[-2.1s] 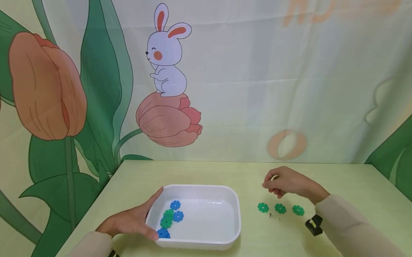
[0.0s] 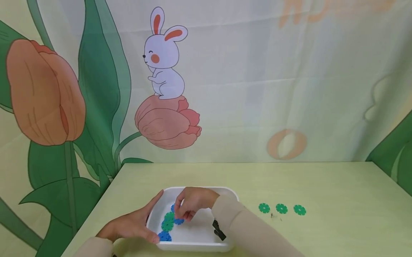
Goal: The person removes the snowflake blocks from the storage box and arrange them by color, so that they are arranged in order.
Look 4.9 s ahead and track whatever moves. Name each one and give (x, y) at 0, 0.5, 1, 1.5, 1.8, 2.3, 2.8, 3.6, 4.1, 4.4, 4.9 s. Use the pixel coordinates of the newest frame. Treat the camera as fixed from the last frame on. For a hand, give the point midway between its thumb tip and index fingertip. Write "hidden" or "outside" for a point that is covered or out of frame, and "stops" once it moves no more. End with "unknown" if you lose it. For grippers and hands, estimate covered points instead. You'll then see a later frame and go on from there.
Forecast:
green snowflake block: (167, 226) (167, 226) (166, 226) (168, 227) (169, 226) (177, 213) (193, 202) (218, 194) (234, 193) (243, 193) (258, 194)
right hand: (178, 208) (174, 217) (174, 217) (176, 216) (175, 215) (183, 204) (197, 194) (222, 188) (236, 187) (245, 187) (258, 188)

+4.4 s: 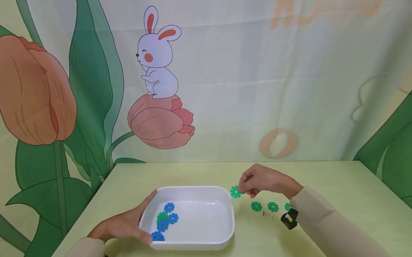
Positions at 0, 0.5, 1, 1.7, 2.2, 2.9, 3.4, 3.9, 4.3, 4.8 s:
green snowflake block: (236, 191) (251, 192) (270, 194) (291, 198) (304, 204) (308, 209) stops
right hand: (237, 186) (251, 187) (268, 188) (288, 192) (300, 198) (303, 202) (303, 203) (304, 201) (295, 187) (253, 174)

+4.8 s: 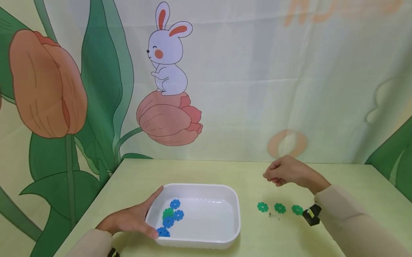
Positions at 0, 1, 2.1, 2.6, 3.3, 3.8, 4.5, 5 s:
green snowflake block: (165, 216) (165, 216) (165, 216) (165, 216) (165, 216) (167, 221) (169, 218) (174, 206)
blue snowflake block: (168, 222) (168, 222) (168, 222) (168, 222) (174, 224) (179, 226) stops
right hand: (260, 174) (196, 186) (177, 202) (172, 208) (176, 211) (174, 211) (175, 209) (179, 198)

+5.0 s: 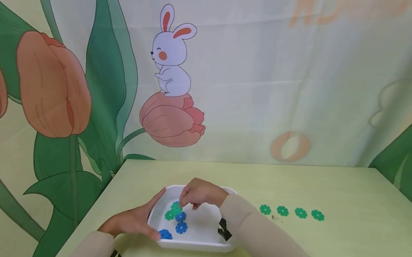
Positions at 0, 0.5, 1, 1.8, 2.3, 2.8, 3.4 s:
green snowflake block: (177, 208) (194, 200) (219, 191) (259, 187) (279, 190) (299, 194) (323, 206)
right hand: (182, 199) (197, 192) (222, 185) (258, 181) (276, 184) (295, 188) (319, 198)

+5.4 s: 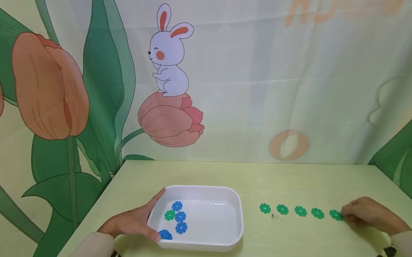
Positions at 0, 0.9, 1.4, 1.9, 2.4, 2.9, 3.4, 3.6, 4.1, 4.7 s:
right hand: (330, 205) (267, 180) (237, 179) (212, 184) (195, 191) (183, 199) (175, 207) (174, 209) (172, 210) (175, 203)

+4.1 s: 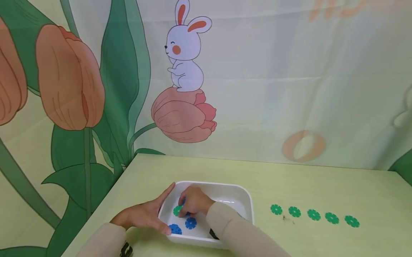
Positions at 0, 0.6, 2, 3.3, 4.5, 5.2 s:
green snowflake block: (179, 211) (182, 206) (232, 192) (296, 196) (358, 213) (374, 223)
right hand: (182, 206) (186, 199) (232, 185) (291, 188) (348, 203) (363, 216)

